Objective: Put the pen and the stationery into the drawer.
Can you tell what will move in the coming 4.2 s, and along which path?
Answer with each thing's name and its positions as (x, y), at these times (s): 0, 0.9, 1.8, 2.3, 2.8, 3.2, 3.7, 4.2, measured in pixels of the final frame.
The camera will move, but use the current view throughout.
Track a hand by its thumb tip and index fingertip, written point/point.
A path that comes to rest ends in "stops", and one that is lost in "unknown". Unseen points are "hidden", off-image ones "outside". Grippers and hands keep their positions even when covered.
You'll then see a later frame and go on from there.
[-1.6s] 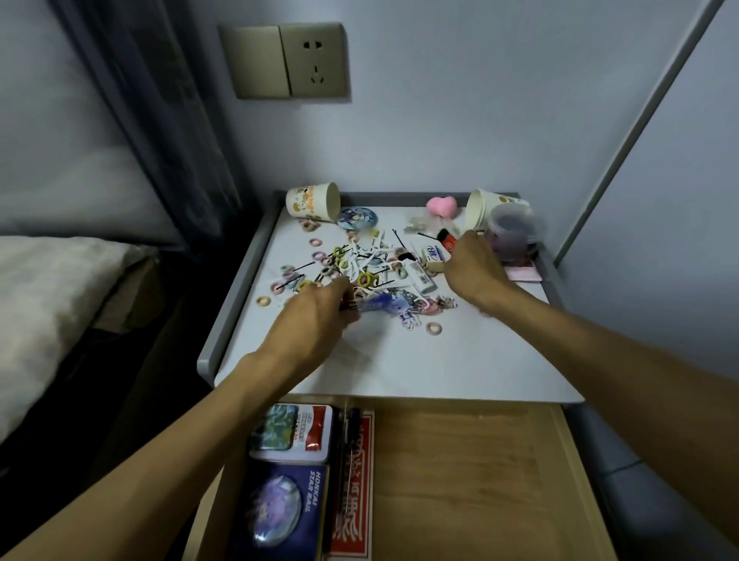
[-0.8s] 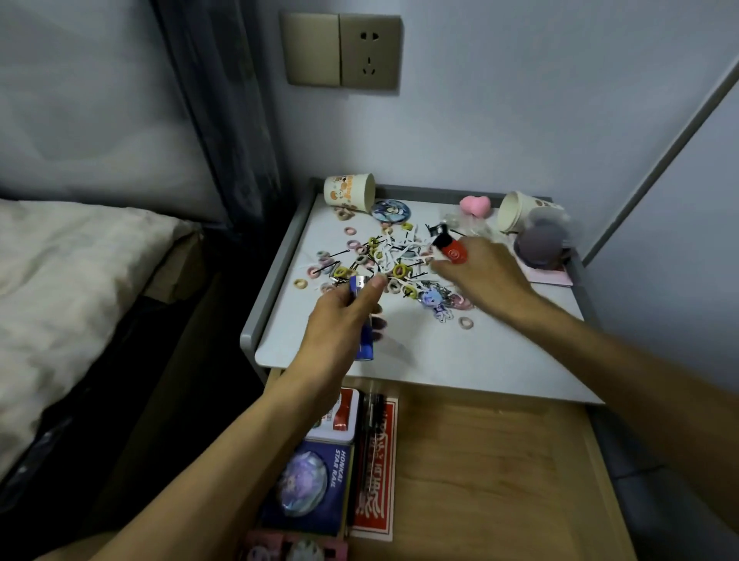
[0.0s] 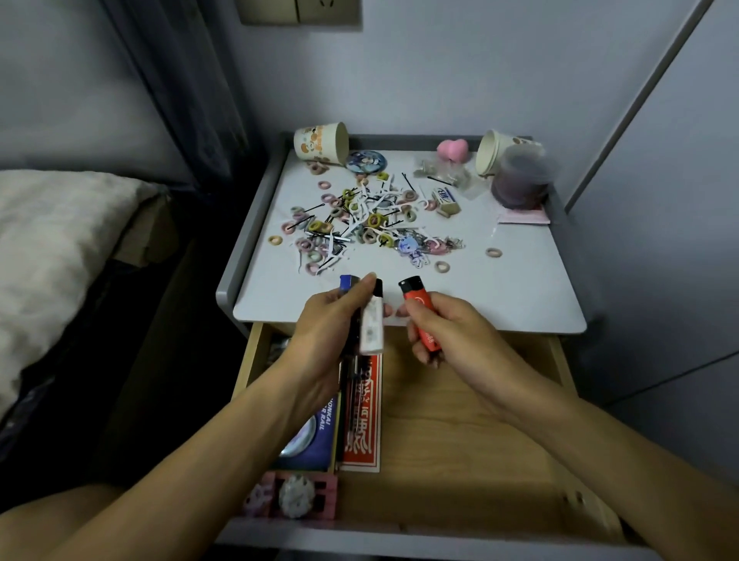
blue lighter: (349, 303) (348, 296) (427, 294) (416, 387) (376, 375) (374, 375) hidden hidden
red lighter: (421, 312) (392, 338) (357, 349) (315, 359) (325, 358) (324, 354) (348, 363) (351, 382)
white lighter: (372, 320) (362, 304) (342, 306) (290, 318) (296, 319) (291, 316) (316, 324) (326, 333)
left hand: (377, 276)/(389, 304) (395, 303)/(388, 299) (369, 314)/(367, 322) (321, 327)/(322, 336) (325, 325)/(326, 330) (324, 319)/(322, 329) (347, 326)/(350, 341) (356, 342)/(350, 349)
right hand: (407, 300)/(394, 320) (400, 304)/(391, 281) (405, 295)/(416, 312) (395, 372)/(390, 390) (368, 369)/(378, 368) (370, 375)/(381, 366) (352, 353)/(330, 375) (354, 373)/(346, 382)

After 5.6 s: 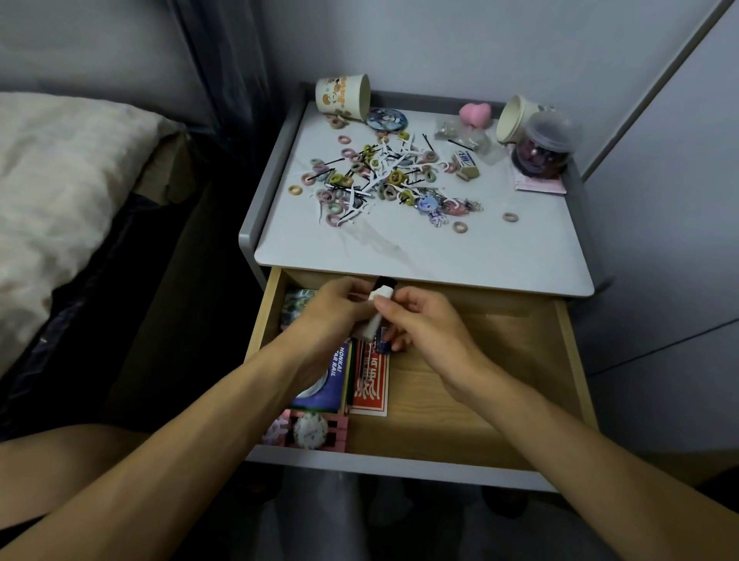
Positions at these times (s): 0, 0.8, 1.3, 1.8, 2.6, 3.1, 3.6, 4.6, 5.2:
white lighter: (376, 309) (412, 330) stops
metal hex keys: hidden hidden hidden hidden (352, 196) (350, 196) (374, 202) (437, 220) (419, 227)
left hand: (375, 304)/(381, 300) (322, 304)/(304, 300) (338, 284)/(321, 279) (364, 204)/(361, 196) (345, 197)/(342, 187) (329, 184)/(331, 181) (350, 183)/(354, 178) (410, 205)/(435, 203) (406, 216)/(404, 222)
right hand: (381, 298)/(374, 309) (414, 321)/(417, 322) (420, 317)/(419, 325) (437, 219)/(438, 203) (415, 204)/(424, 188) (441, 193)/(434, 190) (427, 163)/(422, 156) (430, 215)/(422, 216) (432, 237)/(426, 231)

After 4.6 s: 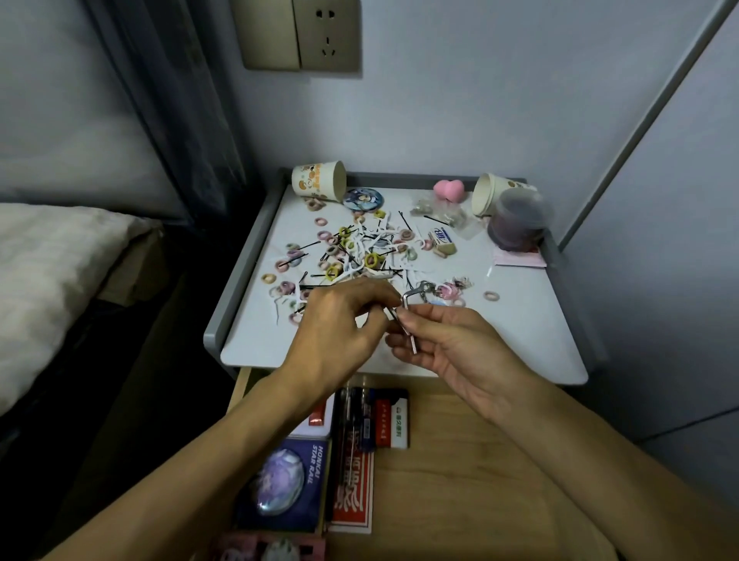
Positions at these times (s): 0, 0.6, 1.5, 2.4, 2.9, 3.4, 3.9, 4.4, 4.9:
metal hex keys: (404, 319) (388, 325) (392, 318) (368, 306) (389, 370) (355, 455) (427, 442) (416, 419) (413, 422)
eraser in blue and white sleeve: (442, 241) (442, 241) (442, 241) (436, 221) (456, 380) (408, 463) (457, 448) (432, 420) (434, 421)
left hand: (375, 307)/(401, 302) (373, 315)/(372, 318) (385, 311)/(387, 318) (358, 295)/(358, 301) (373, 355)/(367, 367) (351, 442)/(349, 452) (294, 415)/(263, 399) (281, 415)/(263, 405) (288, 415)/(266, 404)
right hand: (397, 315)/(389, 314) (402, 335)/(395, 329) (405, 317)/(401, 321) (436, 226)/(439, 223) (418, 377)/(419, 381) (365, 480)/(374, 493) (432, 456)/(433, 466) (416, 427)/(420, 434) (417, 426)/(422, 434)

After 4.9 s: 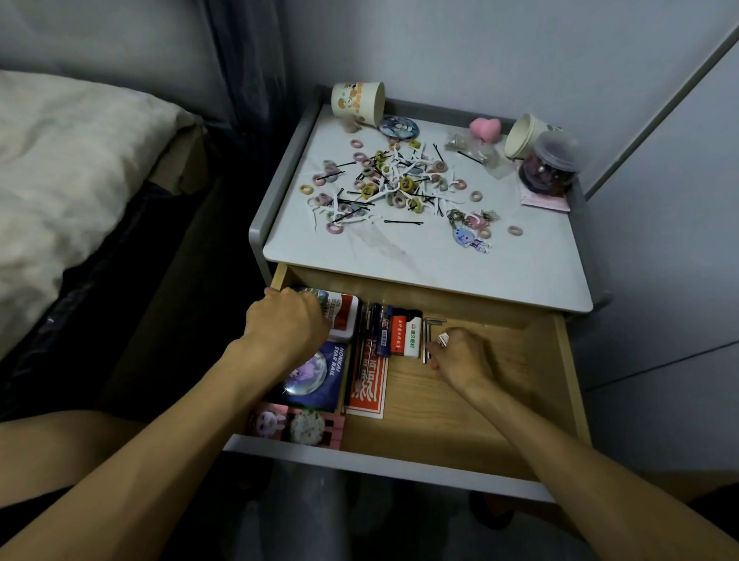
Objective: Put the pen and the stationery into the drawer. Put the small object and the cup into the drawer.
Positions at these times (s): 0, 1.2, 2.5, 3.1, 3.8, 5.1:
clear lidded plastic cup: (551, 163) (551, 163) (551, 163) (547, 160) (510, 161) (513, 137)
round blue anime badge: (398, 127) (398, 127) (398, 127) (398, 127) (410, 130) (450, 85)
left hand: (322, 311)/(300, 301) (323, 302)/(304, 296) (436, 234)/(429, 236) (456, 172)/(450, 171) (407, 125)/(403, 114) (448, 85)/(455, 96)
right hand: (428, 342)/(431, 350) (444, 350)/(457, 352) (500, 259)/(494, 253) (527, 164)/(565, 132) (490, 172)/(515, 127) (474, 181)/(524, 100)

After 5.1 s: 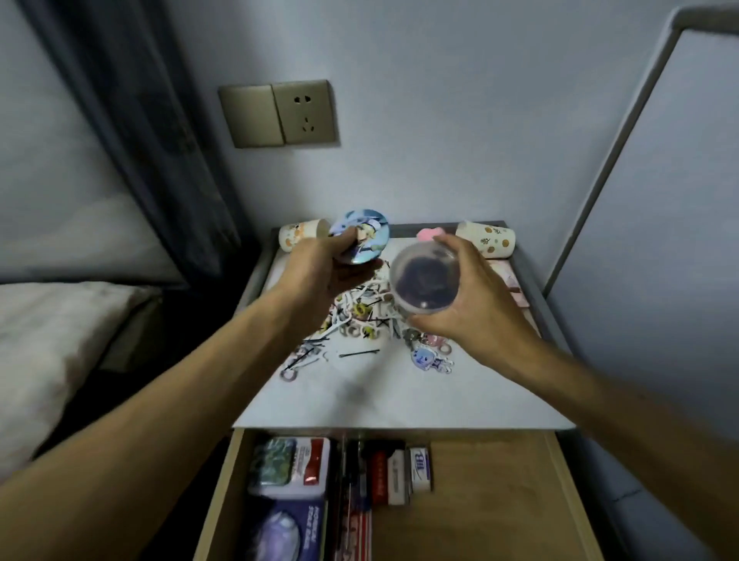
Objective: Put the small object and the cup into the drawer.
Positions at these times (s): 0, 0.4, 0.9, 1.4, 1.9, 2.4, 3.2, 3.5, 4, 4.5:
clear lidded plastic cup: (424, 279) (326, 429) (293, 506) (263, 535) (262, 555) stops
round blue anime badge: (359, 236) (280, 408) (234, 458) (207, 470) (233, 496) (251, 539) stops
flat pink packet: (508, 281) (508, 281) (508, 281) (508, 281) (508, 281) (508, 281) (508, 281) (508, 281) (481, 283) (476, 295)
left hand: (358, 235)/(369, 241) (267, 422)/(305, 414) (213, 473)/(239, 468) (189, 481)/(193, 473) (210, 506)/(219, 493) (203, 500)/(194, 489) (230, 458)/(222, 450) (314, 338)/(317, 335) (422, 234)/(417, 224) (429, 236)/(430, 225)
right hand: (401, 321)/(431, 236) (273, 516)/(322, 389) (266, 523)/(288, 489) outside/(257, 528) outside/(237, 470) outside/(223, 488) (285, 486)/(282, 454) (431, 312)/(432, 303) (469, 291)/(474, 277) (466, 308)/(477, 260)

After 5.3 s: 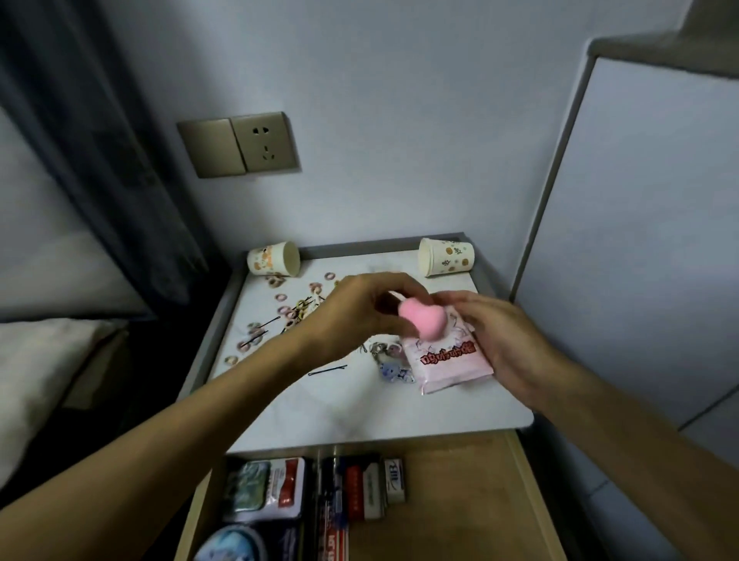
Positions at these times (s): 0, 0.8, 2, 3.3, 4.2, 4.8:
pink heart-shaped object: (424, 318) (488, 350) (450, 385) hidden hidden (461, 497)
flat pink packet: (446, 354) (503, 385) (467, 426) (462, 505) (462, 500) (444, 508)
cartoon charm keychain: (391, 363) (403, 361) (392, 331) (353, 512) (357, 528) (338, 524)
left hand: (417, 334)/(429, 307) (399, 347)/(355, 331) (382, 304)/(368, 313) (353, 473)/(359, 477) (357, 484)/(366, 493) (351, 493)/(357, 486)
right hand: (447, 308)/(428, 302) (481, 345)/(483, 357) (445, 388)/(439, 392) (464, 558)/(448, 480) (497, 519)/(482, 473) (371, 550)/(359, 490)

